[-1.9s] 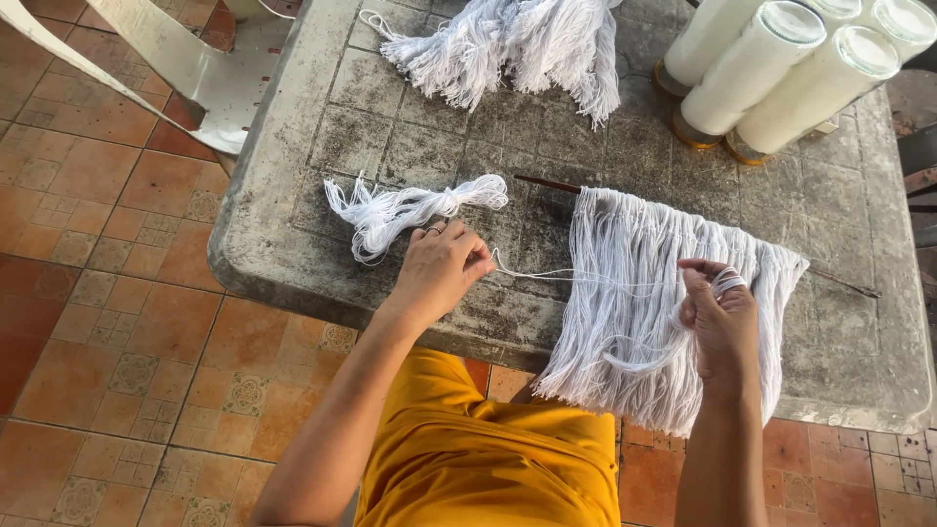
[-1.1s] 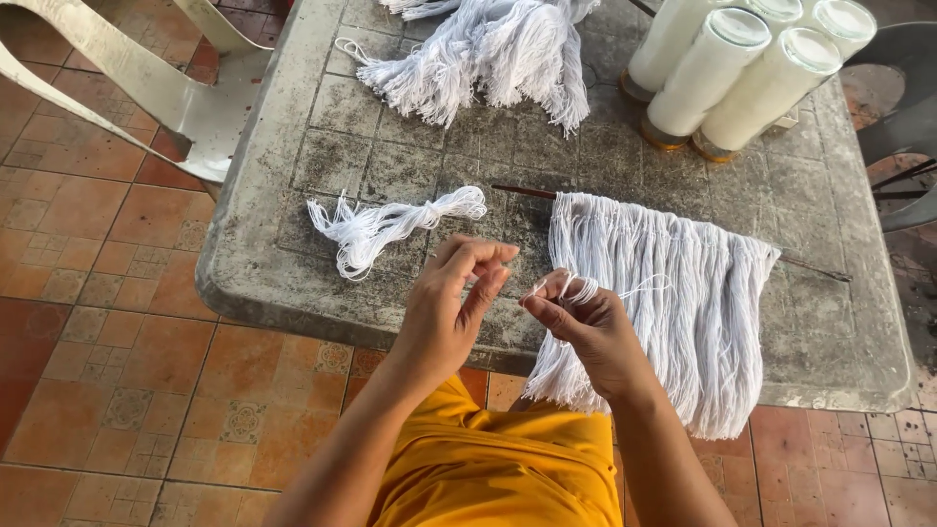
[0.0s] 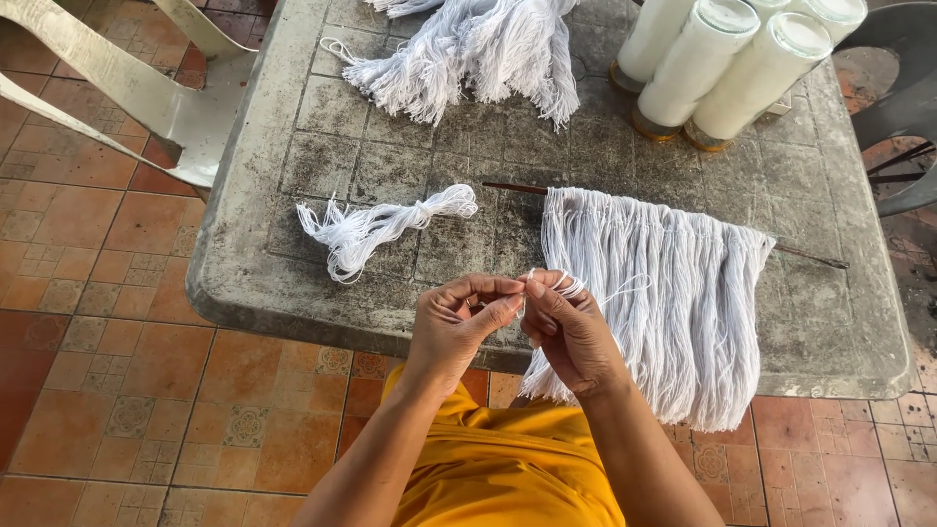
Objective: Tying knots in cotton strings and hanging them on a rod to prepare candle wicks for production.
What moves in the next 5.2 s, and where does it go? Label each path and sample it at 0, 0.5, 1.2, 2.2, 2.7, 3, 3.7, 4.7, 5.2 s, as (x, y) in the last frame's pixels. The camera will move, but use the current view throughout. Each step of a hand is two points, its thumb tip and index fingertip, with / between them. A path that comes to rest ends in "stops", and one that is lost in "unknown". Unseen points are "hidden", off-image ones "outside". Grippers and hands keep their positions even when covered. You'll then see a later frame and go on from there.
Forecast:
bunch of knotted white cotton strings: (565, 285) (559, 290) (795, 255) (577, 253) (535, 247) (561, 251) (605, 263) (572, 274) (604, 280)
left hand: (527, 299)/(520, 287) (522, 298)/(518, 288) (447, 280)/(456, 264) (500, 271)/(496, 269) (474, 274)/(479, 268) (502, 319)/(508, 316) (556, 360)/(557, 358) (521, 279)/(523, 286) (504, 272)/(513, 283)
right hand: (534, 286)/(524, 286) (525, 286)/(510, 280) (721, 214)/(749, 230) (515, 279)/(522, 256) (494, 279)/(494, 271) (497, 279)/(495, 264) (542, 259)/(548, 265) (551, 275)/(542, 288) (565, 271)/(554, 283)

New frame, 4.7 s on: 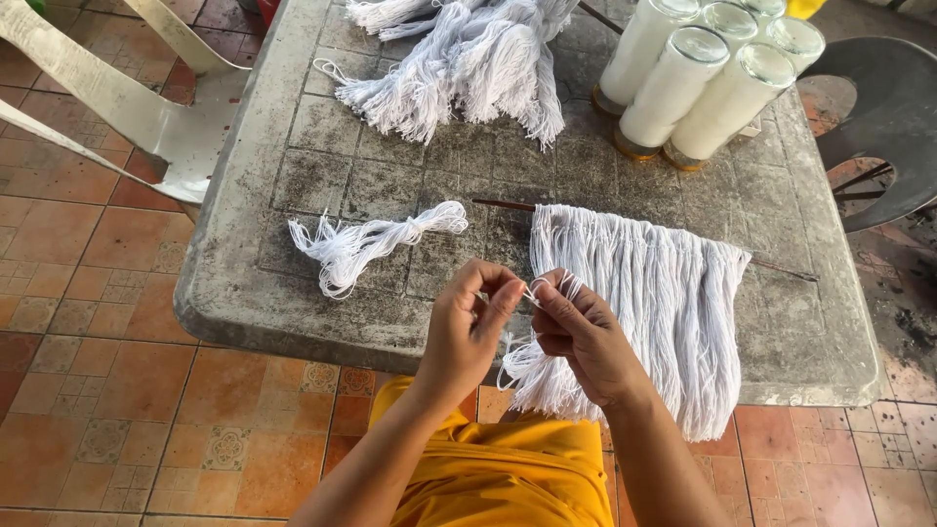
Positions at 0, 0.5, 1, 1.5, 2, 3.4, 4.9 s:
bunch of knotted white cotton strings: (565, 287) (596, 292) (569, 289) (580, 290) (585, 287) (631, 404) (512, 289)
left hand: (517, 292)/(518, 298) (501, 285)/(509, 296) (523, 281)/(524, 279) (555, 304)/(549, 302) (513, 300)/(520, 319) (416, 240)/(422, 217) (435, 291)/(437, 295)
right hand: (545, 288)/(537, 301) (558, 284)/(547, 295) (541, 316)/(540, 323) (611, 268)/(554, 239) (666, 247)/(633, 242) (668, 432)/(691, 406) (460, 302)/(463, 305)

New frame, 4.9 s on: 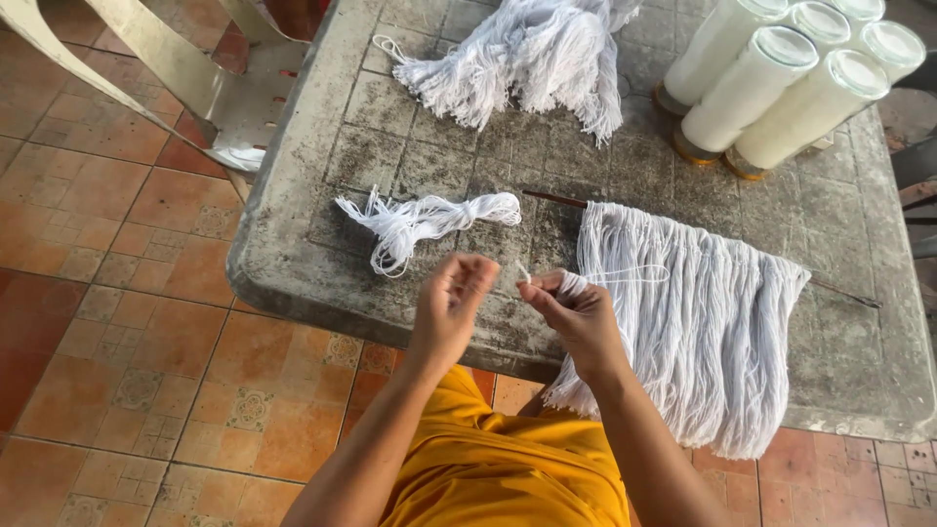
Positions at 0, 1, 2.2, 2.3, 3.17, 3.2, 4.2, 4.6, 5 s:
bunch of knotted white cotton strings: (572, 284) (598, 312) (606, 288) (612, 280) (649, 292) (650, 291) (628, 290) (622, 297) (634, 303)
left hand: (493, 278)/(493, 283) (544, 297)/(543, 302) (545, 292)/(549, 292) (543, 297)/(546, 295) (573, 310)/(570, 288) (584, 329)/(582, 319) (590, 294)/(592, 294) (560, 276)/(567, 290) (559, 279)/(568, 291)
right hand: (518, 292)/(519, 296) (545, 317)/(549, 312) (555, 300)/(557, 292) (556, 292)/(555, 284) (582, 295)/(586, 293) (586, 292)/(589, 291) (604, 288)/(590, 300) (600, 290)/(583, 306) (592, 292)/(587, 301)

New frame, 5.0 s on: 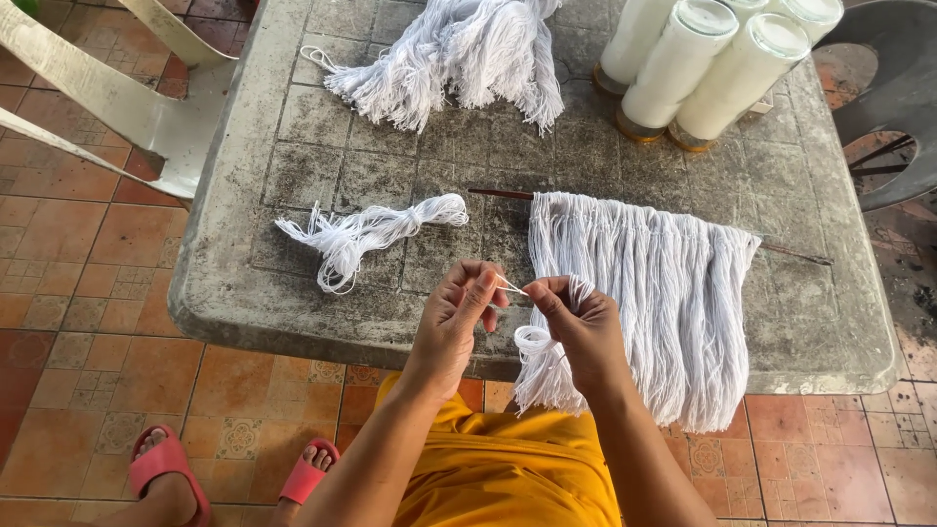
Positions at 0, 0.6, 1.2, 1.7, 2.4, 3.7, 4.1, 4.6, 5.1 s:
bunch of knotted white cotton strings: (571, 294) (558, 286) (567, 286) (569, 286) (486, 201) (570, 321) (665, 233) (502, 271) (499, 270)
left hand: (492, 280)/(504, 290) (507, 283)/(504, 282) (551, 302)/(545, 299) (548, 321)/(549, 325) (418, 227)/(419, 219) (430, 246)/(448, 208) (444, 272)/(460, 259) (407, 282)/(401, 279) (401, 280)/(394, 283)
right hand: (529, 288)/(528, 297) (519, 296)/(520, 310) (588, 263)/(543, 226) (615, 251)/(554, 223) (462, 219)/(464, 212) (527, 349)/(523, 359) (618, 245)/(629, 248) (473, 299)/(480, 285) (478, 291)/(490, 294)

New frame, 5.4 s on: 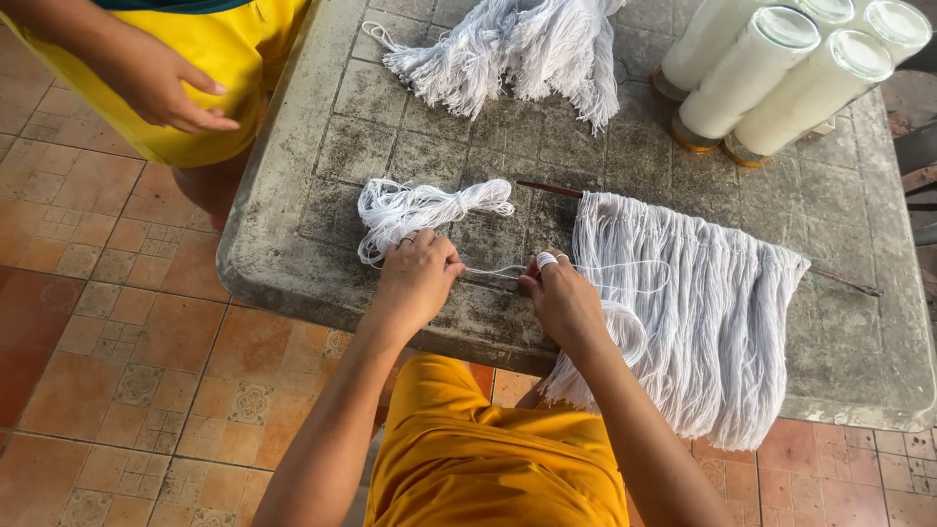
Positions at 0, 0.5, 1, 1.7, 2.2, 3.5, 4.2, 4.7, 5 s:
bunch of knotted white cotton strings: (548, 263) (548, 262) (537, 258) (759, 258) (597, 260) (626, 295) (615, 294) (622, 304) (624, 296)
left hand: (461, 272)/(452, 274) (437, 257)/(429, 261) (444, 267)/(435, 273) (447, 248)/(453, 258) (514, 303)/(515, 306) (561, 297)/(555, 297) (556, 297)/(558, 303) (540, 282)/(549, 293) (563, 304)/(565, 312)
right hand: (520, 283)/(532, 287) (521, 283)/(533, 285) (507, 287)/(514, 278) (691, 242)/(702, 249) (536, 279)/(537, 271) (569, 307)/(575, 305) (591, 290)/(577, 308) (579, 304)/(573, 308) (594, 297)/(569, 295)

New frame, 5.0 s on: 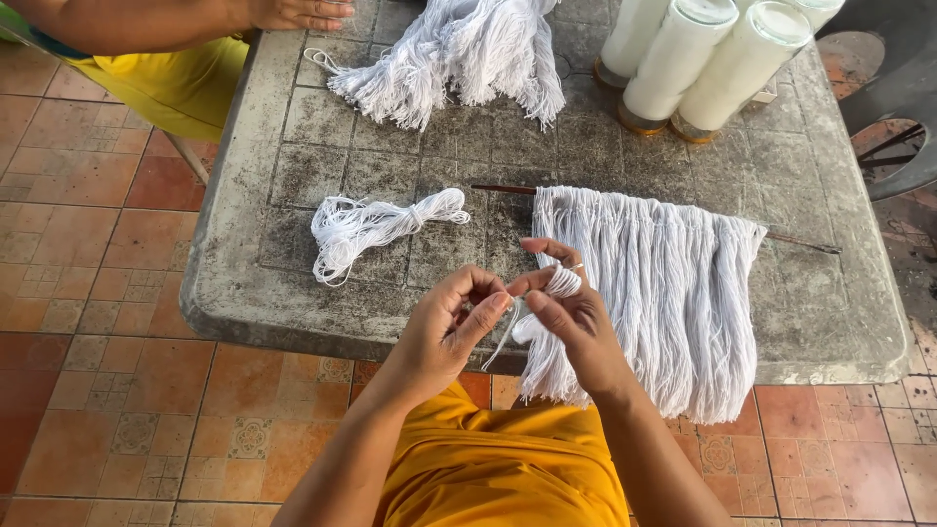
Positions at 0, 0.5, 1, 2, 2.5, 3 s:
bunch of knotted white cotton strings: (561, 284) (542, 292) (569, 276) (484, 285) (492, 260) (490, 230)
left hand: (501, 299)/(508, 307) (494, 288)/(494, 287) (540, 290)/(535, 276) (418, 271)/(423, 310) (511, 265)/(503, 252) (499, 231)/(487, 228)
right hand: (529, 289)/(511, 289) (514, 325)/(511, 324) (608, 244)/(524, 241) (540, 291)/(537, 307) (522, 225)/(513, 237) (521, 210)/(494, 221)

